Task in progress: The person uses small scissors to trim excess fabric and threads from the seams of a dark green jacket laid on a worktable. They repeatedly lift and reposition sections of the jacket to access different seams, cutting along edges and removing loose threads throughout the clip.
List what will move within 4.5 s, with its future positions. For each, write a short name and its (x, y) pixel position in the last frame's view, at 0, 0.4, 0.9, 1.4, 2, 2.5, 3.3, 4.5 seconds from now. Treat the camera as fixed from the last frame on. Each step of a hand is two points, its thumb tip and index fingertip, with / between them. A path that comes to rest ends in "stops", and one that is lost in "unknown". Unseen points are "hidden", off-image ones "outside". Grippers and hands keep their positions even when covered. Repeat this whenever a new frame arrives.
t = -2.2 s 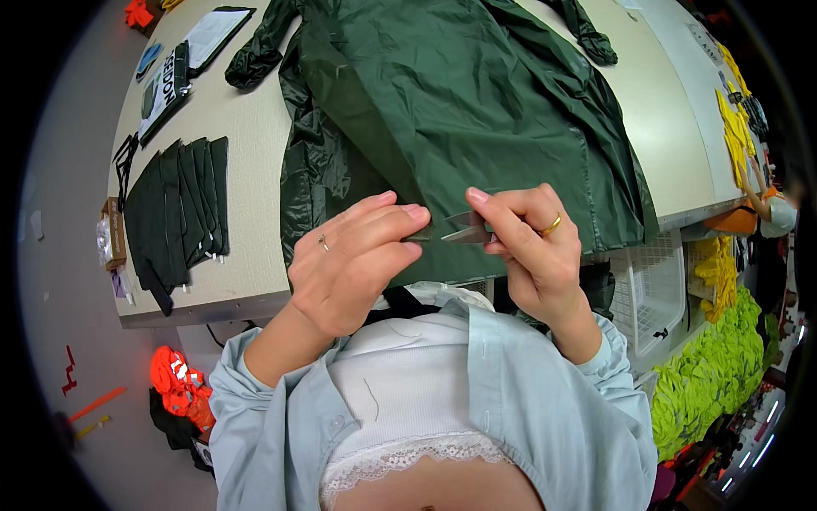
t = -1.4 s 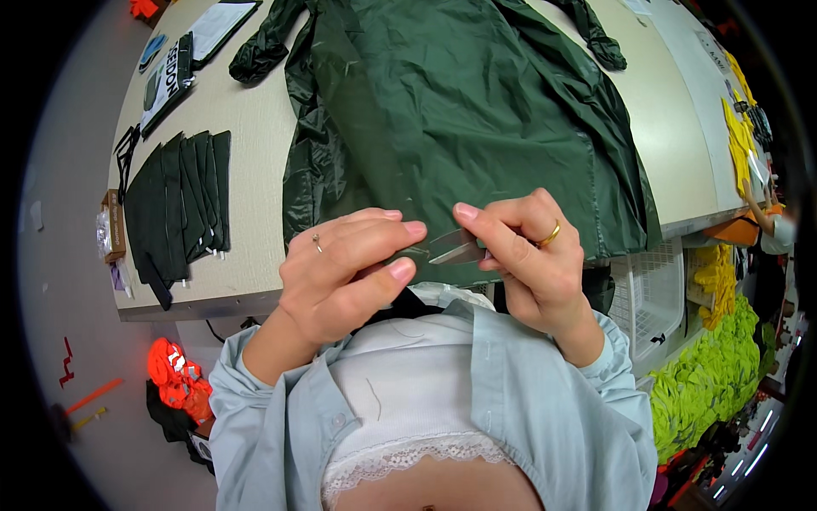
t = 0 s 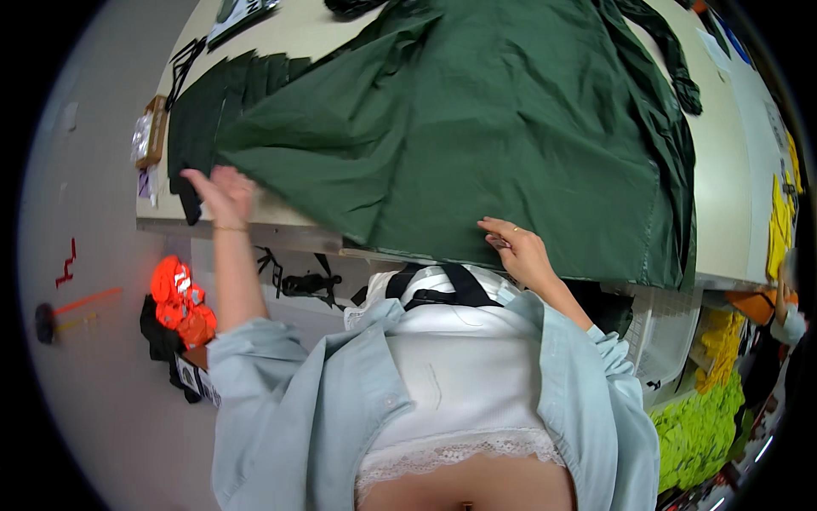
dark green jacket: (511, 109) (506, 119) (479, 123) (479, 118) (489, 124) (495, 137) (564, 155) (558, 134)
small pink thread snips: (498, 243) (488, 268) (525, 272) (519, 275) (479, 269) (571, 264) (635, 310) (619, 294)
left hand: (192, 166)/(237, 154) (342, 203)/(338, 195) (260, 200)/(282, 172) (303, 210)/(309, 187) (348, 223)/(326, 178) (262, 204)/(244, 196) (522, 304)/(510, 319) (602, 281)/(603, 271)
right hand: (505, 245)/(485, 225) (494, 262)/(474, 245) (520, 258)/(516, 248) (513, 264)/(508, 249) (475, 259)/(467, 239) (580, 242)/(569, 240) (653, 282)/(648, 281) (608, 303)/(632, 276)

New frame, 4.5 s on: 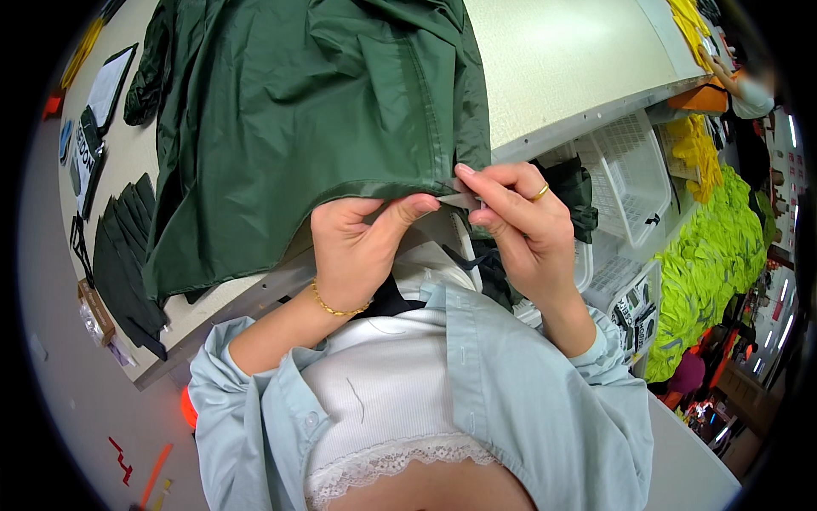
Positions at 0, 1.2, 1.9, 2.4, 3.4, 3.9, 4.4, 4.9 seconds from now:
dark green jacket: (313, 89) (307, 74) (345, 64) (366, 43) (354, 32) (285, 38) outside outside
small pink thread snips: (467, 201) (459, 168) (560, 106) (570, 56) (586, 81) outside outside outside
left hand: (428, 204)/(428, 190) (293, 145)/(306, 132) (189, 192)/(210, 163) (536, 145)/(529, 141) (479, 83)/(442, 58) (344, 273)/(338, 279) (360, 67)/(338, 30) (299, 179)/(291, 168)
right hand: (467, 216)/(463, 173) (427, 173)/(472, 149) (538, 111)/(533, 99) (550, 63)/(532, 42) (574, 70)/(563, 57) outside/(436, 5) outside outside

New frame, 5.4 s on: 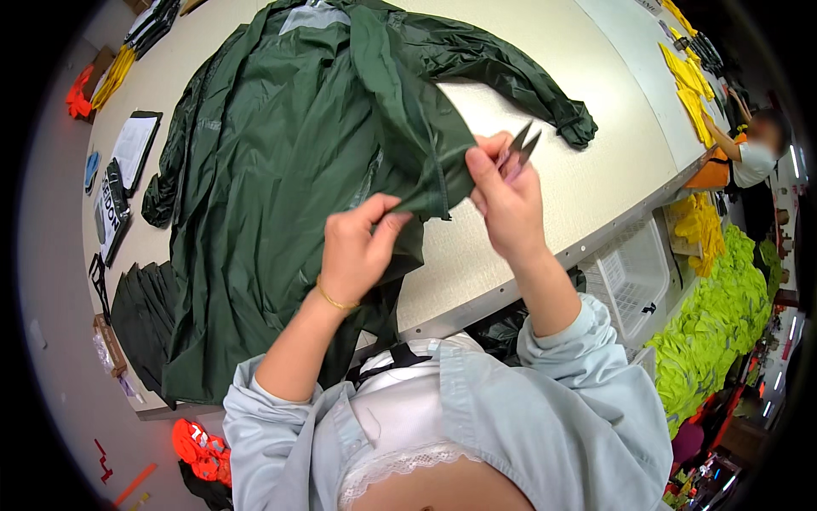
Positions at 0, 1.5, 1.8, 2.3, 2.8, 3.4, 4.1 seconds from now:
dark green jacket: (300, 179) (292, 198) (297, 178) (277, 164) (276, 166) (282, 161) (285, 154)
small pink thread snips: (517, 153) (397, 112) (419, 70) (414, 82) (378, 145) (379, 135) (392, 149)
left hand: (402, 219)/(397, 208) (281, 388)/(292, 373) (276, 292)/(236, 264) (327, 149)/(324, 137) (332, 164)/(324, 152) (340, 161)/(336, 148) (350, 176)/(346, 170)
right hand: (475, 151)/(472, 161) (367, 115)/(375, 122) (397, 71)/(390, 78) (393, 63)/(388, 81) (379, 156)/(362, 122) (410, 143)/(372, 115) (412, 156)/(375, 131)

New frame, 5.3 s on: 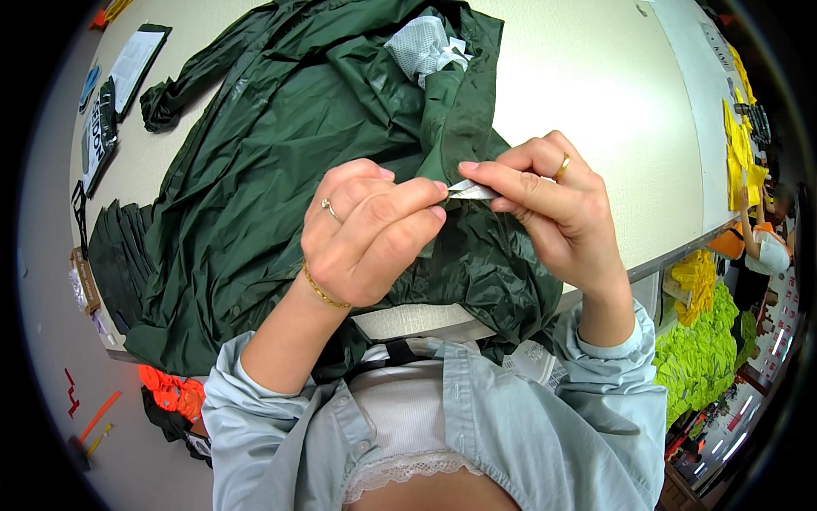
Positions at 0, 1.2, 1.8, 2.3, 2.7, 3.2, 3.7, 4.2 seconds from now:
dark green jacket: (319, 147) (357, 175) (369, 239) (381, 244) (376, 207) (431, 153) (312, 196) (327, 275)
small pink thread snips: (477, 190) hidden (606, 157) (650, 102) (735, 131) hidden (373, 116) (406, 209)
left hand: (426, 218)/(429, 210) (353, 109)/(354, 33) (414, 215)/(396, 193) (364, 205)/(388, 196) (317, 121)/(347, 68) (271, 161)/(273, 138) (211, 120)/(248, 134) (271, 257)/(286, 224)
right hand: (495, 199)/(470, 170) (538, 141)/(509, 118) (570, 190)/(546, 160) (629, 140)/(567, 79) (699, 170)/(672, 131) unknown

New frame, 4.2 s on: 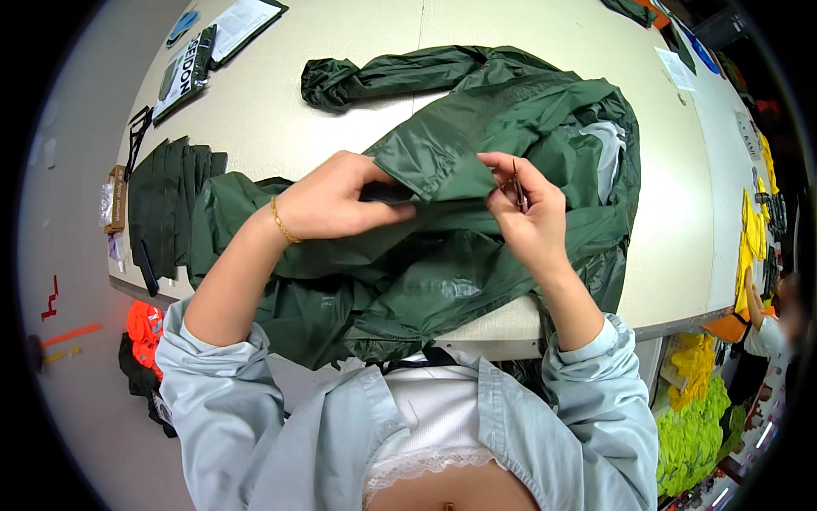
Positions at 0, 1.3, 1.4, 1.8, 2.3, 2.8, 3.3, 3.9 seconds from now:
dark green jacket: (434, 236) (466, 186) (480, 163) (454, 150) (450, 155) (451, 204) (443, 215) (439, 227)
small pink thread snips: (520, 194) (678, 121) (692, 75) (583, 194) (596, 234) stops
left hand: (394, 208)/(409, 190) (389, 228)/(377, 182) (388, 194)/(371, 159) (378, 203)/(354, 197) (308, 38)/(267, 12) (426, 300)/(450, 275) (451, 276)/(438, 245) (433, 300)/(433, 307)
right hand: (494, 196)/(484, 161) (664, 113)/(667, 124) (676, 64)/(684, 76) (578, 209)/(587, 194) (533, 219)/(518, 221) (517, 229)/(532, 185) (465, 320)/(464, 314) (475, 293)/(468, 292)

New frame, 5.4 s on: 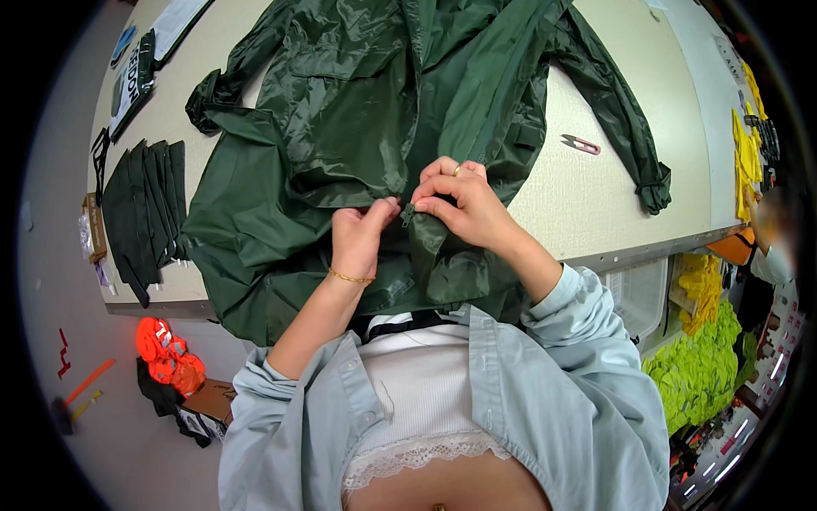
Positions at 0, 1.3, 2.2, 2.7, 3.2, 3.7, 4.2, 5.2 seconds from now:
dark green jacket: (389, 141) (393, 122) (402, 69) (410, 51) (413, 90) (363, 123) (381, 104) (384, 118)
left hand: (390, 200)/(399, 204) (391, 222)/(395, 220) (381, 250)/(375, 234) (317, 272)/(306, 262) (332, 242)/(318, 225) (356, 248)/(337, 230) (355, 250)/(339, 230) (340, 272)/(313, 249)
right hand: (420, 205)/(422, 206) (410, 225)/(413, 205) outside outside (530, 6)/(537, 14) (385, 118)/(384, 106) (380, 177)/(383, 147) (382, 183)/(383, 175)

